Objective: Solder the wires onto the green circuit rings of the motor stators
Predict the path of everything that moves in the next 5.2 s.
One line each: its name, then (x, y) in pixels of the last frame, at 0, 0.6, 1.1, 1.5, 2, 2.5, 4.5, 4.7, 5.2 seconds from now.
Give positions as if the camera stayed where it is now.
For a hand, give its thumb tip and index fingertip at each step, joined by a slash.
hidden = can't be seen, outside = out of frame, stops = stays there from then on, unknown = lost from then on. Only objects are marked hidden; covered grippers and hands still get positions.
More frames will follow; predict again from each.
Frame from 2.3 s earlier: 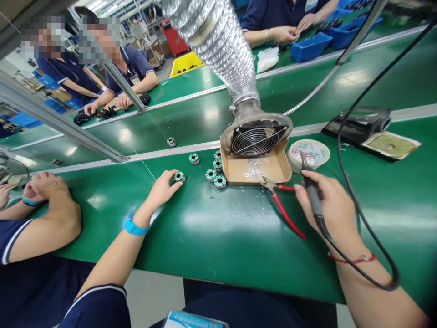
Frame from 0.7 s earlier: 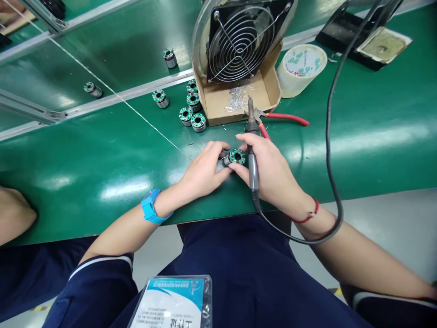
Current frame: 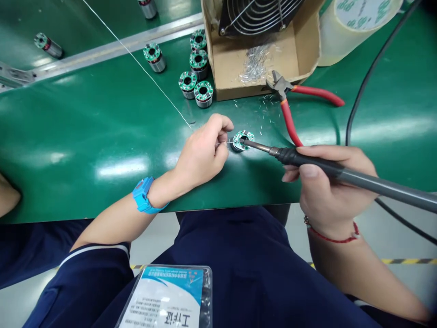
soldering iron: (335, 171) (322, 173) (322, 159) (331, 121) (337, 90) (328, 130) (328, 89) (362, 107) (323, 146)
red-handled cutting pliers: (294, 98) (294, 98) (294, 98) (294, 98) (299, 101) (283, 147) (284, 95) stops
thin solder wire: (147, 73) (156, 89) (155, 96) (148, 88) (138, 83) (144, 86) (66, 41) stops
motor stator with green ring: (242, 141) (244, 141) (243, 141) (244, 140) (240, 141) (239, 144) (60, 2) stops
motor stator with green ring: (147, 7) (147, 7) (147, 7) (147, 7) (147, 7) (147, 7) (116, 98) (147, 126) (247, 169)
left hand: (216, 146)/(231, 136) (225, 144)/(240, 139) (239, 151)/(249, 134) (237, 154)/(250, 126) (242, 151)/(245, 133) (244, 152)/(243, 135) (121, 101)/(111, 79) (155, 136)/(154, 122) (247, 184)/(253, 154)
right hand: (291, 165)/(298, 149) (290, 170)/(294, 154) (299, 156)/(296, 145) unknown

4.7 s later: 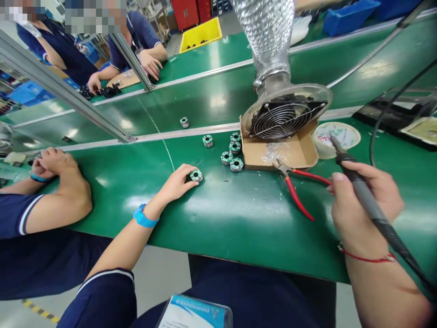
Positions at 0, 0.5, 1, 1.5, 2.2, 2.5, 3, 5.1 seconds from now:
soldering iron: (365, 196) (323, 218) (320, 228) (281, 198) (278, 206) (287, 207) (337, 235) hidden
thin solder wire: (163, 141) (163, 141) (163, 141) (163, 141) (192, 144) (195, 146) (195, 153) (213, 176)
motor stator with green ring: (196, 176) (273, 225) (280, 234) (267, 202) (261, 205) (261, 199) stops
left hand: (198, 183)/(199, 173) (272, 239)/(276, 213) (284, 253)/(284, 224) (249, 208)/(255, 183) (246, 213)/(254, 180) (252, 206)/(264, 199) (245, 202)/(248, 205) (260, 206)/(269, 194)
right hand: (326, 174)/(340, 160) (282, 217)/(281, 187) (280, 221)/(277, 200) (267, 209)/(264, 188) (256, 213)/(260, 195) (262, 206)/(267, 193) (319, 226)/(313, 214) unknown

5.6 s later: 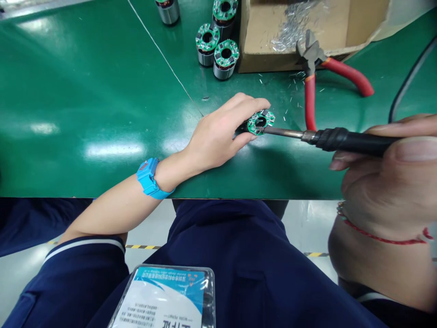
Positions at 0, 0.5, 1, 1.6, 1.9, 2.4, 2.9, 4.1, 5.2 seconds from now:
soldering iron: hidden hidden (386, 94) (400, 76) (378, 62) (390, 76) (403, 89) (389, 104) (310, 128)
red-handled cutting pliers: (320, 71) (320, 71) (320, 121) (332, 88) (325, 66) (331, 66) stops
motor stator with green ring: (258, 123) (257, 120) (257, 120) (261, 120) (247, 91) outside outside stops
motor stator with green ring: (167, 9) (167, 9) (167, 9) (167, 9) (167, 9) (167, 9) (155, 7) (279, 132) (262, 114)
left hand: (252, 133)/(270, 113) (257, 134)/(262, 115) (260, 135)/(256, 119) (256, 135)/(258, 111) (249, 112)/(241, 83) outside (165, 10)/(146, 3) (275, 157)/(290, 124) (222, 115)/(231, 115)

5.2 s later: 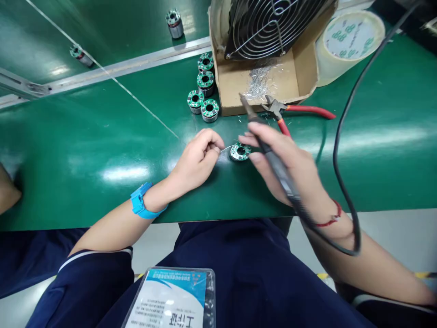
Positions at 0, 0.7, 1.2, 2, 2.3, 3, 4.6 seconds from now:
soldering iron: (274, 162) (310, 180) (321, 149) (333, 115) (324, 133) (325, 112) hidden
red-handled cutting pliers: (285, 113) (285, 113) (285, 113) (286, 121) (278, 157) (289, 110) (289, 110)
thin solder wire: (133, 97) (165, 114) (166, 124) (160, 119) (160, 123) (83, 37) (40, 26)
motor stator with green ring: (240, 152) (240, 152) (240, 151) (239, 152) (239, 152) (194, 89) (115, 40)
motor stator with green ring: (175, 24) (175, 24) (175, 24) (175, 24) (175, 24) (175, 24) (102, 55)
left hand: (213, 150)/(219, 150) (226, 154)/(237, 147) (237, 161)/(244, 146) (238, 164)/(245, 147) (245, 166)/(243, 149) (208, 102)/(195, 84) (109, 61)/(104, 51)
right hand: (251, 157)/(243, 127) (293, 174)/(289, 161) unknown

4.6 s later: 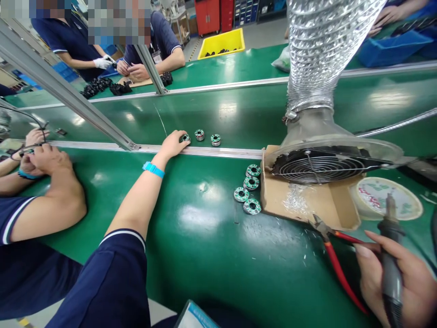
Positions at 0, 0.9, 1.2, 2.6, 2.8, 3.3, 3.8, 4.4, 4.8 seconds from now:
soldering iron: hidden (402, 269) hidden (380, 323) (340, 319) (292, 258) (324, 295) (377, 325) (365, 305)
thin solder wire: (161, 123) (161, 123) (161, 123) (161, 123) (161, 123) (189, 160) (193, 162) (198, 173) (208, 178)
motor stator with green ring: (184, 139) (218, 190) (220, 195) (286, 274) (282, 268) (280, 250) (283, 258) stops
left hand: (186, 142)/(185, 135) (227, 198)/(226, 174) (224, 207)/(225, 193) (292, 292)/(288, 263) (286, 272)/(280, 257) (255, 251)/(265, 227) (265, 259)/(273, 257) (255, 247)/(260, 255) (266, 247)/(270, 250)

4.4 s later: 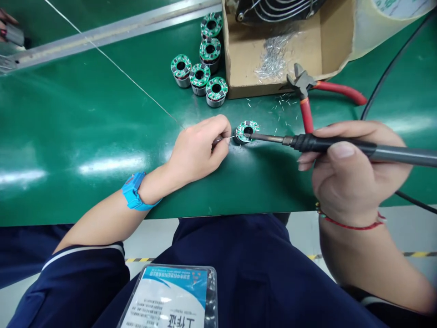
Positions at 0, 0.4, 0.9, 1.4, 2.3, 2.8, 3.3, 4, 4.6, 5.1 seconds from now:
soldering iron: (341, 148) (334, 135) hidden hidden (339, 120) (386, 73) (400, 81) (352, 139) (309, 135) (282, 144)
red-handled cutting pliers: (311, 92) (311, 92) (311, 92) (311, 92) (298, 130) (332, 86) stops
thin solder wire: (133, 82) (152, 86) (154, 87) (154, 82) (138, 85) (7, 4) outside outside outside (116, 71)
motor stator with green ring: (247, 133) (248, 132) (247, 132) (246, 134) (253, 132) outside outside stops
motor stator with green ring: (182, 69) (182, 69) (182, 69) (182, 69) (182, 69) (182, 69) (179, 69) (271, 160) (258, 150) (251, 139)
left hand: (219, 140)/(225, 145) (231, 136)/(235, 138) (242, 142)/(246, 124) (242, 145)/(252, 125) (253, 143)/(246, 120) (147, 11)/outside (188, 90)/(179, 62) (264, 179)/(271, 148) (258, 167)/(259, 143) (217, 138)/(223, 135)
right hand: (323, 142)/(315, 131) (326, 133)/(316, 120) unknown

